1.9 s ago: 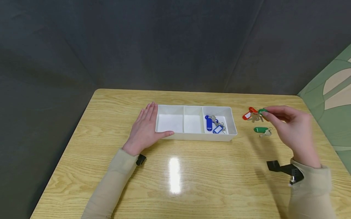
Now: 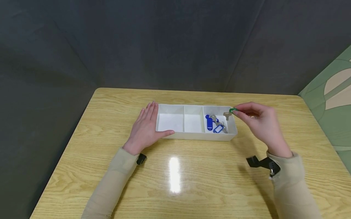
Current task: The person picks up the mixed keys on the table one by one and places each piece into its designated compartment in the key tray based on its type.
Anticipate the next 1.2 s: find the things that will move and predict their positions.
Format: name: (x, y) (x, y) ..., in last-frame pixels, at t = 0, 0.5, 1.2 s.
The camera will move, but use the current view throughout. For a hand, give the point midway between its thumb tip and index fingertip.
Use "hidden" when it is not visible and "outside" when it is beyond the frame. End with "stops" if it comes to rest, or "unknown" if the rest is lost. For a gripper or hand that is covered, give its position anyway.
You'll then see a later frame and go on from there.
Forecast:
key with green tag: (231, 113) (226, 113) (217, 115)
right hand: (239, 111) (233, 112) (225, 114)

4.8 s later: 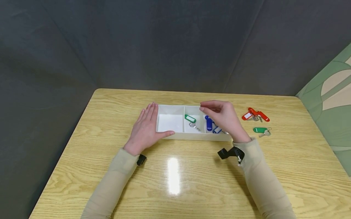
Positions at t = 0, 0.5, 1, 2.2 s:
right hand: (205, 107) (207, 107) (209, 107) (220, 108)

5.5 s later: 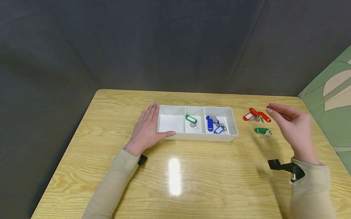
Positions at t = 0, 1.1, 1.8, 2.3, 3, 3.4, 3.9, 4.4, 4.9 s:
right hand: (272, 109) (279, 116) (276, 126) (273, 129) (271, 131) stops

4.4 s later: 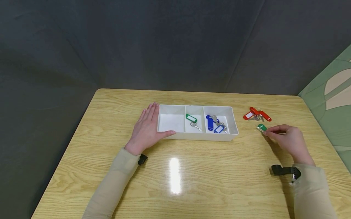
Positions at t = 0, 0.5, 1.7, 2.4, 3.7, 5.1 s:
key with green tag: (262, 128) (262, 128) (259, 125) (259, 124) (255, 124) (249, 118)
right hand: (270, 133) (269, 132) (268, 127) (268, 124) (267, 120) (259, 115)

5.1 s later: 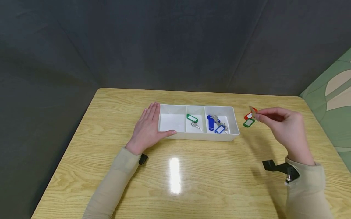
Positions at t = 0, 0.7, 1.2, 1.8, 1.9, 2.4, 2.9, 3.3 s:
key with green tag: (251, 119) (244, 116) (238, 113) (232, 112) (230, 111) (221, 112) (213, 114) (210, 115)
right hand: (261, 115) (255, 111) (249, 109) (243, 107) (241, 106) (232, 108) (223, 110) (219, 111)

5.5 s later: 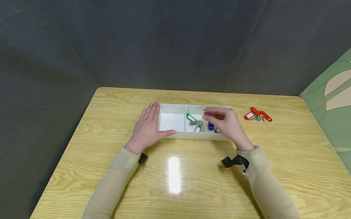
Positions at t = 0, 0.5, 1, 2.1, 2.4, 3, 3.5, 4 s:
right hand: (208, 114) (212, 112) (216, 111) (235, 106) (243, 103) (256, 100) (264, 99) (269, 99)

